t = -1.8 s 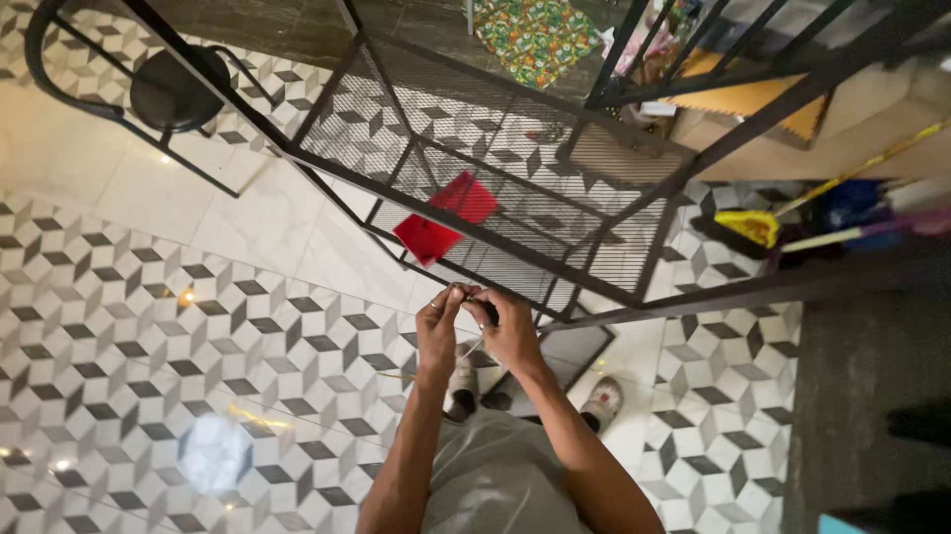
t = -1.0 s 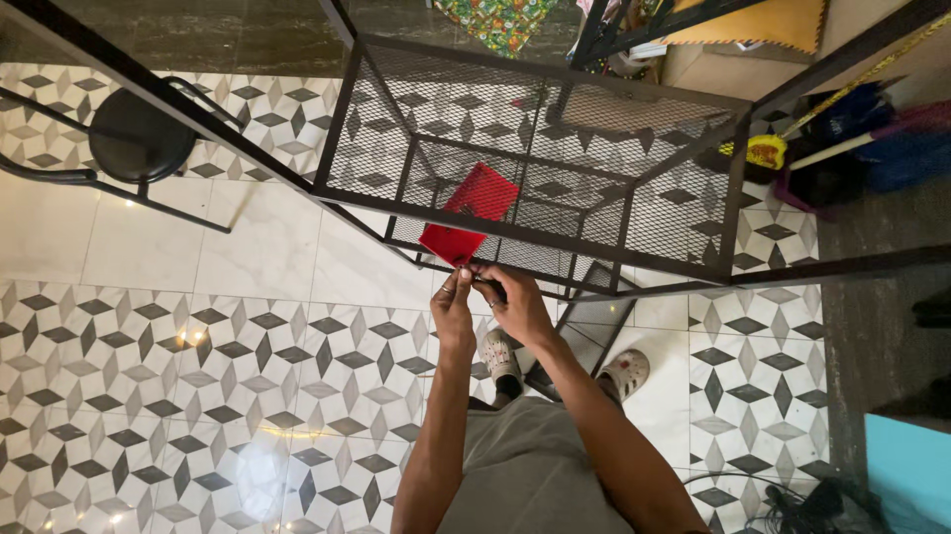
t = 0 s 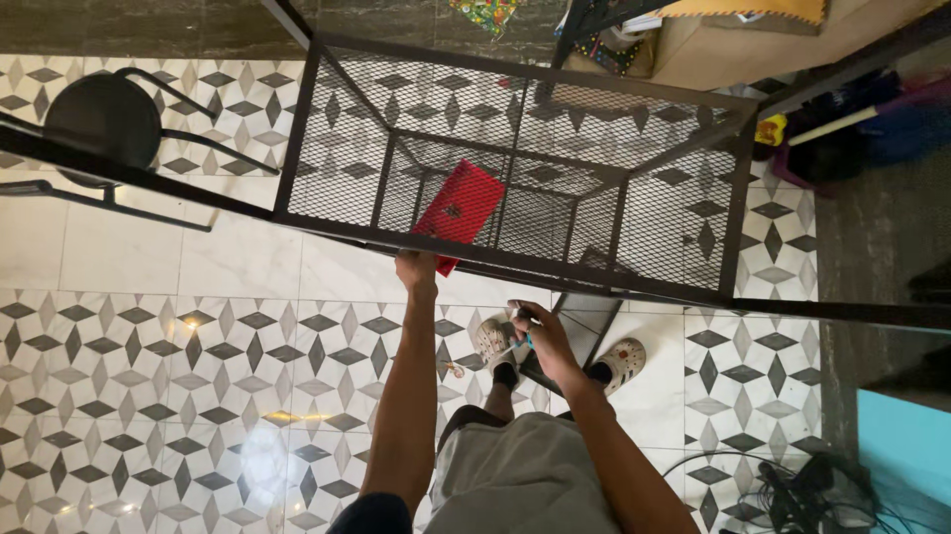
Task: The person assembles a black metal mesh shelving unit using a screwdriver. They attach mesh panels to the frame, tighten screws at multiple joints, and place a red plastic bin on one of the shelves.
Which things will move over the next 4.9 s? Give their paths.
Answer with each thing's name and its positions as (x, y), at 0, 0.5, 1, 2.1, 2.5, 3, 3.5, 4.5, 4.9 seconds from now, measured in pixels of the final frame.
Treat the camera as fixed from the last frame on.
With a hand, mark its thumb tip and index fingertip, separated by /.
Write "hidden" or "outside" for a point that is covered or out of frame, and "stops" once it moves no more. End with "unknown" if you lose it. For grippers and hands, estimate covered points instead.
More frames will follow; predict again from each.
teal and black T-handle screwdriver: (525, 317) (564, 315) (628, 334) (751, 276) (745, 257) (742, 242) (741, 236) (732, 238) (714, 230)
left hand: (435, 234)/(430, 243) (466, 282)/(464, 279) (566, 284)/(565, 269) (644, 234)/(648, 244) (646, 229)/(648, 236) (661, 222)/(659, 227) (675, 222)/(677, 215) (661, 217)/(658, 203) (661, 216)/(661, 201)
right hand: (517, 321)/(510, 307) (558, 315)/(553, 304) (611, 344)/(599, 323) (735, 275)/(720, 257) (726, 253)/(711, 241) (721, 245)/(709, 236) (716, 241)/(712, 234) (759, 214)/(713, 256) (721, 218)/(713, 235)

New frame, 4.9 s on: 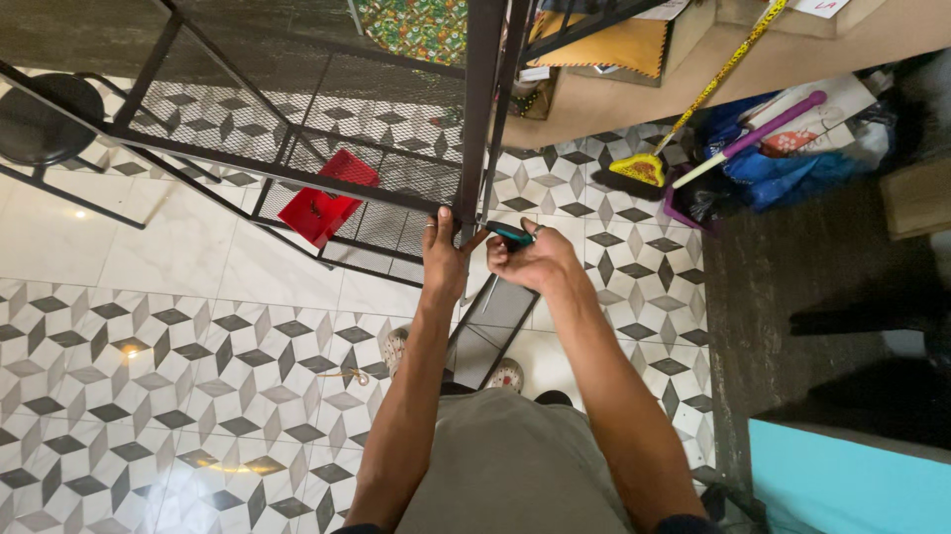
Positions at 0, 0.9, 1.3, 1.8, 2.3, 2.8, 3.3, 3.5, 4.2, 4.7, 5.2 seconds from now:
teal and black T-handle screwdriver: (511, 234) (507, 231) (509, 232) (500, 226) (495, 225) (518, 209) (512, 219) (504, 226) stops
right hand: (520, 225)/(508, 237) (517, 219)/(518, 226) (515, 246)/(486, 246) (516, 251)/(505, 250) (490, 206)/(500, 199) (495, 209)/(519, 205) (504, 230)/(502, 213) (515, 246)/(491, 242) (505, 237)/(511, 227) (519, 215)/(520, 201) (512, 247)/(499, 236)

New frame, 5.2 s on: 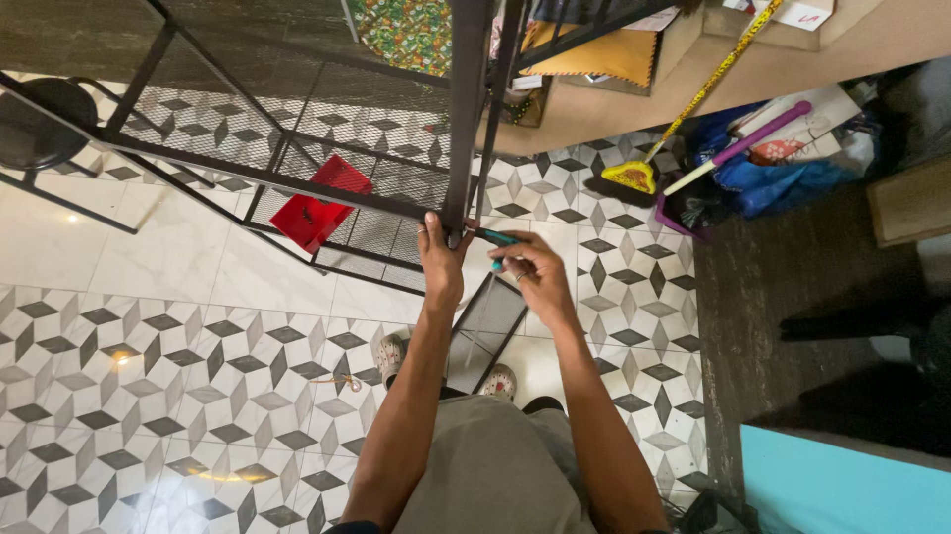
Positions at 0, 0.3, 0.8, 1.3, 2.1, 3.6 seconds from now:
right hand: (507, 260)/(495, 249) (499, 262)/(506, 238) (516, 249)/(506, 242) (508, 240)/(504, 220) (501, 253)/(505, 246) (515, 232)/(511, 233)

